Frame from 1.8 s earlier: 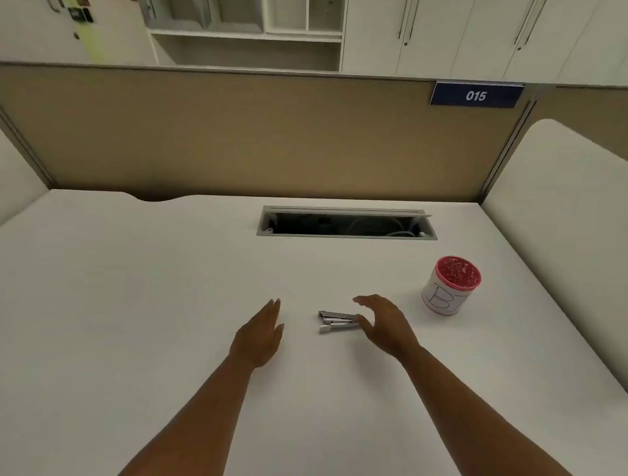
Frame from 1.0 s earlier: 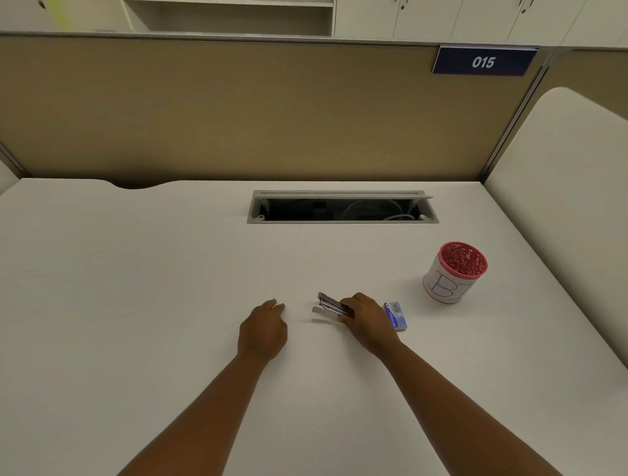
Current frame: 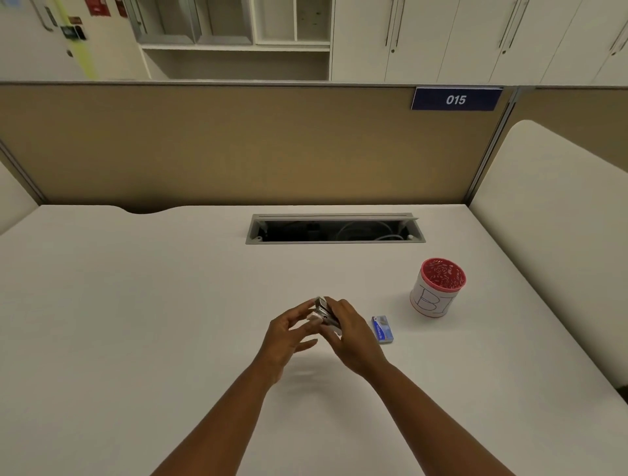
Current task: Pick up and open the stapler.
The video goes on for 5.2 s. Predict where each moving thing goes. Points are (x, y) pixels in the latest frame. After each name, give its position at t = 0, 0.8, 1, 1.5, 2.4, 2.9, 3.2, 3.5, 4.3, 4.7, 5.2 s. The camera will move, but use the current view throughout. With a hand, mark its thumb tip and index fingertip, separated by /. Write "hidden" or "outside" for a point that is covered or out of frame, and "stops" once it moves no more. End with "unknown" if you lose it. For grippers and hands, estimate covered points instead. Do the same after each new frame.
small metal stapler: (328, 315) (324, 317) (324, 316) (321, 322) (325, 306) (325, 303) (328, 310) (326, 304) (321, 304) (323, 317) (319, 316)
left hand: (321, 317)/(319, 296) (318, 322)/(318, 296) (317, 322)/(317, 300) (310, 296)/(311, 318) (285, 306)/(305, 322) (293, 305)/(314, 321) (302, 300)/(318, 314) (312, 303)/(320, 306) (320, 294)/(332, 300) (307, 297)/(321, 304) (299, 281)/(318, 299)
right hand: (316, 319)/(317, 298) (309, 319)/(315, 301) (307, 320)/(313, 302) (311, 336)/(312, 301) (313, 308)/(320, 287) (317, 307)/(323, 290) (316, 311)/(322, 286) (316, 306)/(319, 288) (321, 305)/(316, 301) (326, 285)/(327, 279) (320, 280)/(317, 283)

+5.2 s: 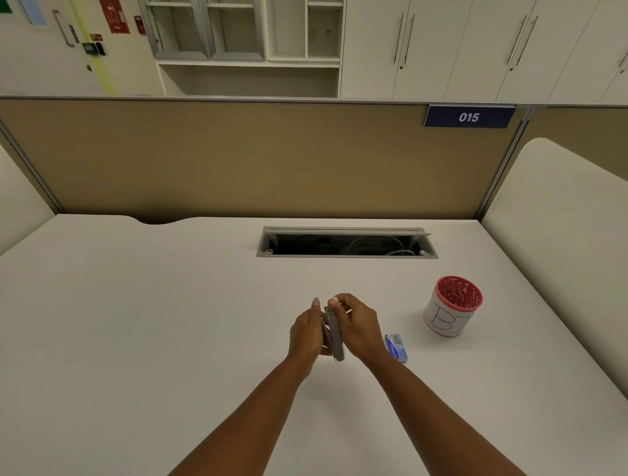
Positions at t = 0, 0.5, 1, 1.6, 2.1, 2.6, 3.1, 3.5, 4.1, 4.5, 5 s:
small metal stapler: (334, 334) (331, 328) (328, 321) (326, 313) (329, 323) (327, 324) (326, 319) (331, 330) (338, 341) (337, 339) (343, 337)
left hand: (313, 298)/(332, 316) (311, 291)/(335, 313) (307, 286)/(331, 301) (282, 285)/(305, 290) (298, 287)/(319, 295) (305, 288)/(323, 295) (310, 295)/(329, 303) (308, 299)/(328, 310) (298, 301)/(317, 310) (299, 312)/(315, 317) (310, 319)/(326, 321)
right hand: (335, 297)/(331, 299) (334, 288)/(332, 299) (341, 280)/(341, 289) (353, 335)/(349, 317) (330, 313)/(321, 299) (327, 317)/(318, 298) (321, 318)/(325, 311) (326, 315)/(332, 318) (341, 329)/(338, 326) (343, 329)/(340, 328) (347, 352)/(348, 338)

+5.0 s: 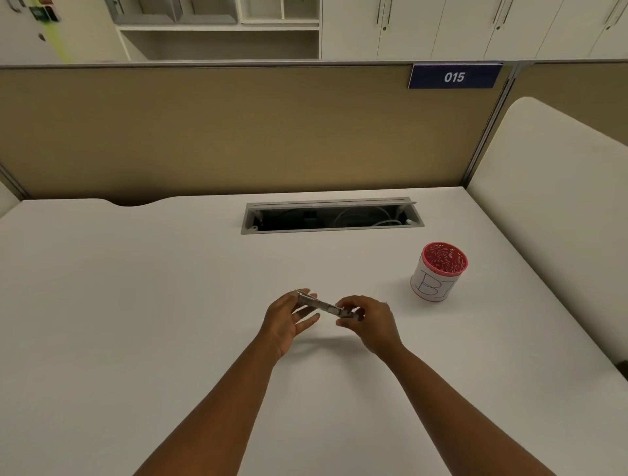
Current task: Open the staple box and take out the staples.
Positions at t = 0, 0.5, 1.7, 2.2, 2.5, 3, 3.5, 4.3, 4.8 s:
small metal stapler: (331, 308) (331, 330) (318, 312) (317, 310) (320, 312) (326, 312) stops
short piece of staples: hidden hidden (329, 365) (329, 365) (329, 365) (359, 320) (388, 274) (449, 259) hidden
left hand: (297, 293)/(313, 293) (307, 335)/(313, 331) (283, 316)/(285, 313) (283, 313)/(279, 307) (283, 316)/(280, 310) (273, 319)/(271, 304) (302, 356)/(273, 301) stops
right hand: (336, 322)/(336, 309) (348, 330)/(345, 328) (329, 311)/(324, 306) (328, 310)/(323, 298) (336, 311)/(333, 305) (327, 363)/(324, 356) (389, 277)/(387, 273) (451, 260)/(453, 256) (392, 296)/(398, 294)

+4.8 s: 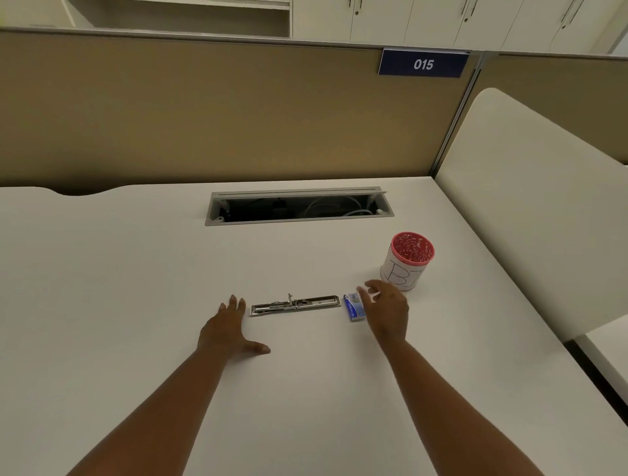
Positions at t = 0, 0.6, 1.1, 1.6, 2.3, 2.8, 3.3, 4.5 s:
blue staple box: (353, 306) (354, 297) (310, 298) (305, 302) (308, 304) (308, 301) (315, 302) (315, 309)
left hand: (270, 348)/(243, 293) (269, 321)/(234, 292) (290, 286)/(314, 283) (292, 297)/(313, 292) (293, 302)/(306, 294) (294, 301)/(306, 291) (301, 301)/(309, 293) (301, 303)/(311, 298)
right hand: (361, 287)/(367, 284) (350, 308)/(363, 291) (317, 307)/(324, 281) (313, 308)/(324, 288) (328, 297)/(326, 292) (335, 293)/(332, 291) (346, 293)/(347, 287) (340, 299)/(340, 308)

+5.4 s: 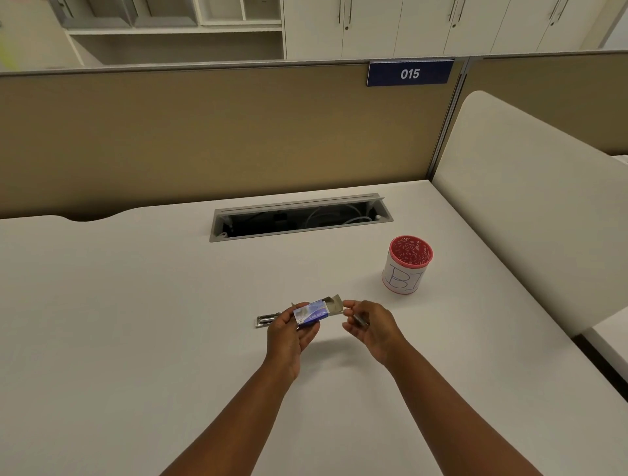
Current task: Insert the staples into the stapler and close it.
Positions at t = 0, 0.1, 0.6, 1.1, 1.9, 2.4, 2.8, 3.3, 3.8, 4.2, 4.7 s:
small metal stapler: (270, 320) (270, 320) (270, 320) (270, 320) (270, 320) (270, 320) (270, 320) (270, 320) (270, 320) (270, 320) (275, 301)
blue staple box: (314, 312) (314, 312) (315, 316) (316, 314) (316, 313) (321, 325) (356, 302) stops
strip of staples: (360, 320) hidden hidden hidden hidden hidden hidden hidden hidden (320, 336) hidden
left hand: (302, 315)/(310, 304) (302, 315)/(309, 304) (300, 314)/(312, 307) (306, 313)/(312, 304) (306, 313)/(310, 303) (305, 321)/(319, 316) (294, 322)/(302, 317) (266, 331)/(248, 317) (263, 327)/(253, 315) (259, 325)/(257, 315) (262, 325)/(261, 319)
right hand: (354, 312)/(340, 305) (344, 314)/(335, 299) (331, 313)/(326, 298) (332, 308)/(334, 310) (335, 304)/(336, 309) (322, 336)/(323, 312) (353, 308)/(362, 300) (368, 301)/(376, 298) (328, 328)/(321, 324) (324, 324)/(320, 318) (321, 318)/(312, 308)

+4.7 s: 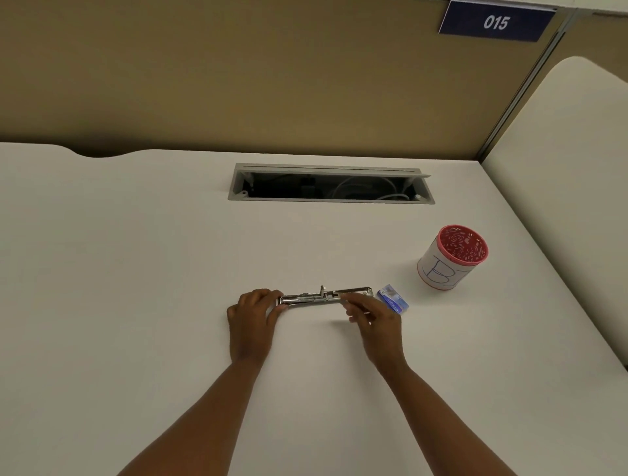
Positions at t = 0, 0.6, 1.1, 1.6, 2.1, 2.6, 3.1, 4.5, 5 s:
small metal stapler: (323, 296) (324, 295) (329, 287) (331, 292) (334, 293) (327, 290) (336, 292) (340, 287) (339, 281)
left hand: (282, 303)/(281, 295) (288, 294)/(285, 290) (305, 292)/(307, 282) (297, 267)/(302, 269) (306, 271)/(311, 273) (313, 274)/(319, 274) (314, 275)/(319, 274) (305, 280)/(317, 283) (317, 286)/(320, 278)
right hand: (350, 306)/(342, 294) (343, 295)/(343, 290) (353, 297)/(348, 289) (341, 293)/(346, 272) (346, 279)/(340, 273) (340, 285)/(335, 281) (337, 288)/(339, 285) (348, 286)/(349, 270) (352, 292)/(347, 268)

